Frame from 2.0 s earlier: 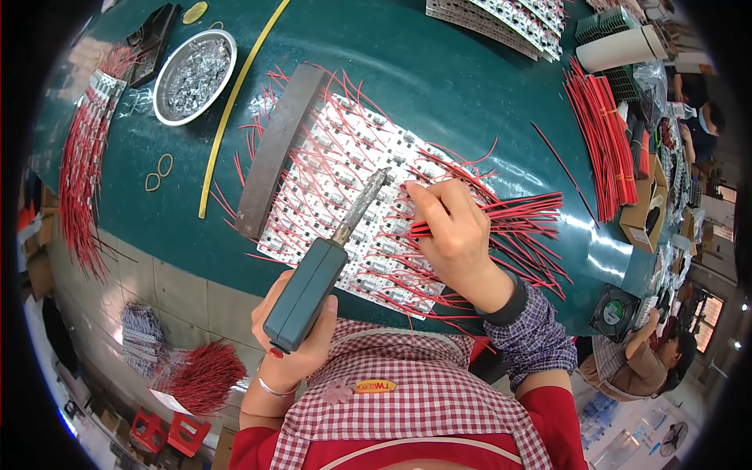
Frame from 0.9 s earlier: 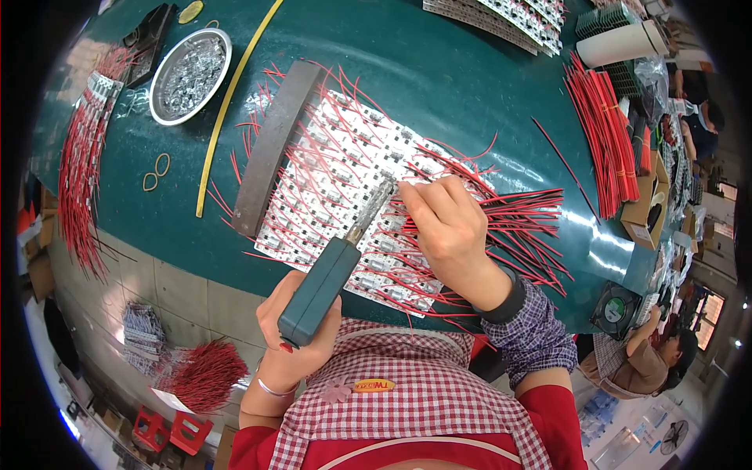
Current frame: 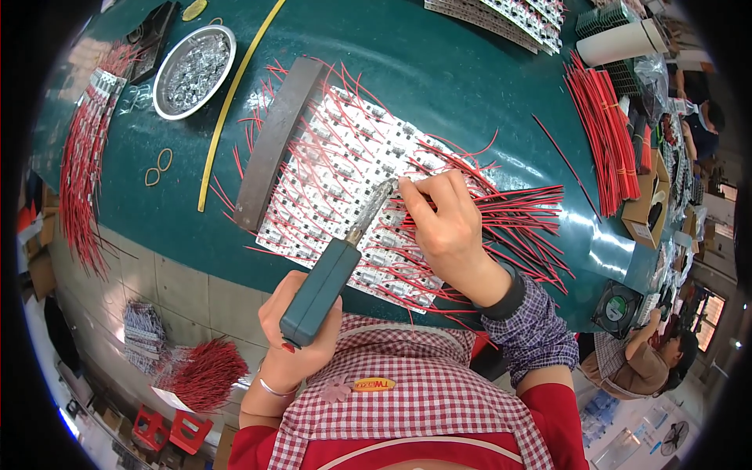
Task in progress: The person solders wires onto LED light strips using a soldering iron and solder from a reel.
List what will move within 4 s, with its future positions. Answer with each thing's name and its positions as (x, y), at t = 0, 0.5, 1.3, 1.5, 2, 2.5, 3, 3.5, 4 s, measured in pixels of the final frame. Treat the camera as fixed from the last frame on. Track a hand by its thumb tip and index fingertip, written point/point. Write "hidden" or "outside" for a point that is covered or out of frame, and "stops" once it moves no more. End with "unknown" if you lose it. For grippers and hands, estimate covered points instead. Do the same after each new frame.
teal soldering gun: (330, 276) (310, 286) (310, 285) (311, 285) (320, 286) (322, 286) (311, 290) (325, 293) (257, 312)
small bunch of red wires: (498, 207) (498, 208) (495, 218) (494, 216) (492, 218) stops
left hand: (332, 300)/(327, 291) (323, 310)/(318, 297) (321, 310)/(314, 291) (321, 311)/(315, 292) (325, 313)/(319, 297) (323, 310)/(318, 301) (320, 313)/(316, 300) (323, 318)/(317, 308) (288, 328)/(267, 307)
right hand: (414, 211)/(407, 181) (414, 212)/(407, 181) (426, 231)/(397, 193) (412, 220)/(401, 197) stops

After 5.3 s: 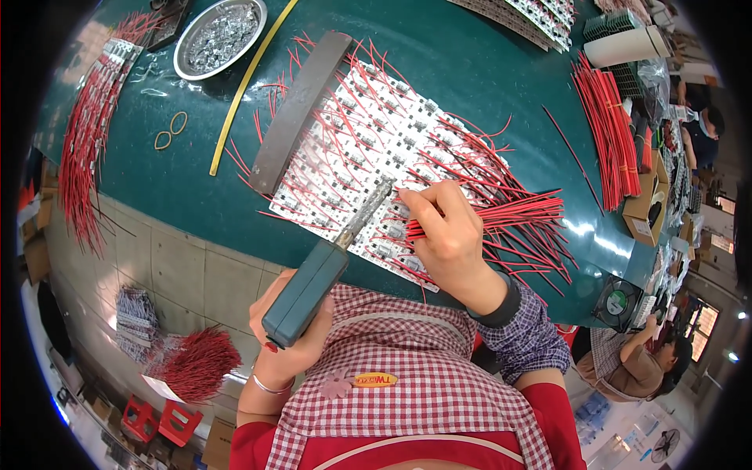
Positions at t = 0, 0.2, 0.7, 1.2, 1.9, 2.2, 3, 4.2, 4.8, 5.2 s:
teal soldering gun: (315, 276) (320, 277) (329, 279) (330, 279) (315, 283) (325, 282) (328, 290) (92, 407) (313, 296) (311, 299)
right hand: (425, 220)/(407, 192) (424, 218)/(407, 193) (425, 223)/(403, 191) (426, 223)/(404, 190) (416, 216)/(407, 192) (415, 217)/(406, 190) (413, 217)/(405, 188) (423, 216)/(409, 185) (415, 230)/(396, 205) (417, 233)/(394, 204)

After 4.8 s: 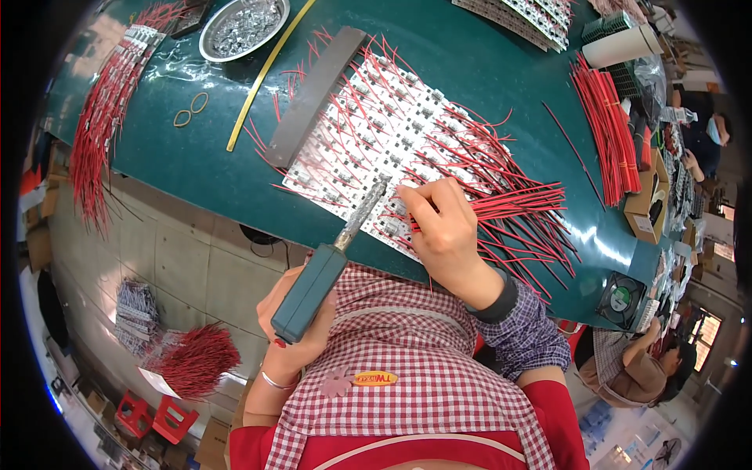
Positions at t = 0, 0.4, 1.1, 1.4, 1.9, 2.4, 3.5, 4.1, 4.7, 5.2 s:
teal soldering gun: (318, 277) (316, 279) (322, 279) (327, 278) (326, 278) (326, 283) (302, 290) stops
small bunch of red wires: (496, 206) (496, 205) (496, 206) (496, 207) (495, 207) (493, 206) (522, 198) (492, 220) (487, 225) (487, 224)
left hand: (328, 298)/(322, 280) (326, 294)/(322, 278) (323, 297)/(323, 281) (326, 300)/(320, 281) (325, 298)/(318, 284) (326, 300)/(321, 282) (320, 306)/(311, 290) stops

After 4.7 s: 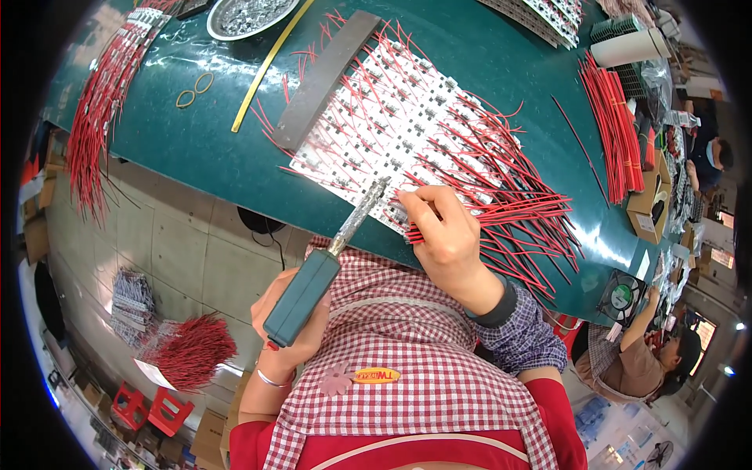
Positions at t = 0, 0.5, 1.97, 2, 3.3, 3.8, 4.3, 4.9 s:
teal soldering gun: (311, 281) (309, 282) (322, 284) (322, 284) (292, 291) (299, 297) (308, 299) (314, 297)
small bunch of red wires: (498, 215) (498, 214) (497, 218) (498, 218) (495, 228) stops
left hand: (320, 296)/(316, 283) (321, 297)/(315, 282) (319, 304)/(315, 290) (319, 304)/(315, 291) (308, 306)/(300, 289) (313, 311)/(305, 295) (316, 310)/(310, 295) (314, 313)/(310, 302)
right hand: (422, 217)/(406, 195) (428, 222)/(406, 189) (419, 218)/(402, 195) (418, 218)/(402, 194) (421, 230)/(391, 197) (418, 230)/(392, 201) (414, 234)/(391, 207) (406, 232)/(390, 208)

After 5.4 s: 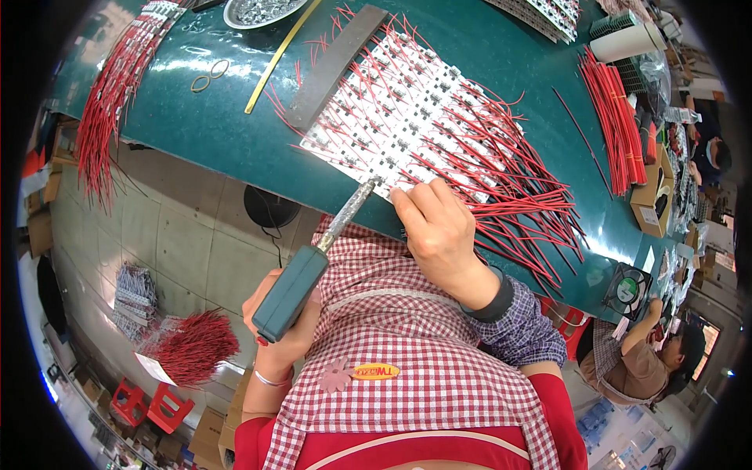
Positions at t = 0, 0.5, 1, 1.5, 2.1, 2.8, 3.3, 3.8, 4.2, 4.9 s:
teal soldering gun: (298, 277) (313, 278) (309, 272) (197, 244) (162, 57) (164, 64) stops
small bunch of red wires: (496, 208) (495, 208) (496, 210) (504, 205) (574, 201) (594, 145) (582, 130) stops
long yellow strip: (277, 53) (277, 53) (277, 53) (277, 53) (277, 53) (277, 53) outside (255, 71) (300, 245) (300, 237)
left hand: (309, 295)/(304, 283) (318, 294)/(312, 282) (316, 297)/(311, 287) (238, 261)/(220, 232) (166, 52)/(174, 48) (245, 95)/(239, 80) (278, 59)/(259, 63) (209, 185)/(210, 188) (265, 319)/(274, 324) (260, 308)/(267, 312)
right hand: (408, 213)/(396, 191) (407, 212)/(397, 189) (405, 217)/(396, 192) (420, 211)/(397, 184) (608, 236)/(612, 215) (547, 93)/(565, 66) (415, 165)/(411, 120) (403, 154)/(399, 106) stops

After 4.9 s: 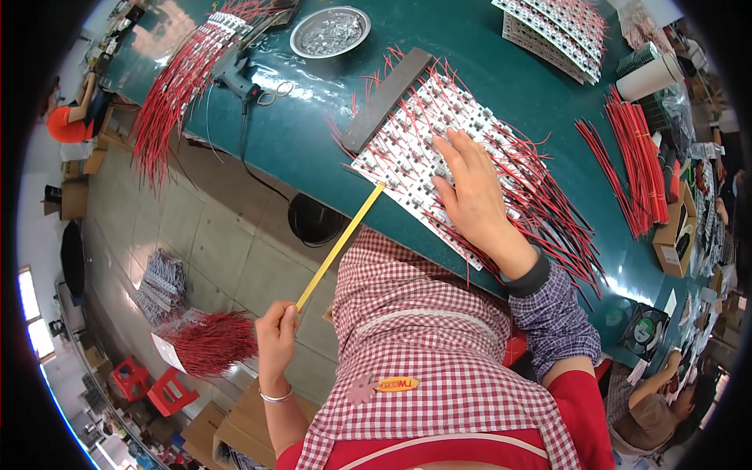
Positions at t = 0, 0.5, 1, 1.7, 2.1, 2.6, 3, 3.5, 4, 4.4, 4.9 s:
long yellow strip: (340, 246) (384, 172) (415, 132) (421, 145) (441, 156) (442, 154) (439, 141) (445, 149) (434, 163) (389, 79) (421, 89)
left hand: (291, 307)/(297, 312) (336, 245)/(336, 234) (365, 191)/(368, 184) (374, 201)/(373, 191) (395, 219)/(399, 207) (394, 206)/(401, 191) (387, 210)/(400, 188) (386, 214)/(404, 188) (379, 235)/(402, 198) (342, 168)/(356, 133) (375, 162)/(393, 129)
right hand: (437, 179)/(440, 139) (435, 180)/(444, 134) (441, 179)/(445, 137) (480, 95)/(466, 90) (502, 101)/(490, 101) (509, 117)/(489, 101) (512, 116)/(496, 100) (498, 128)/(471, 107) (441, 179)/(424, 136) (434, 245)/(426, 202) (459, 269)/(458, 233)

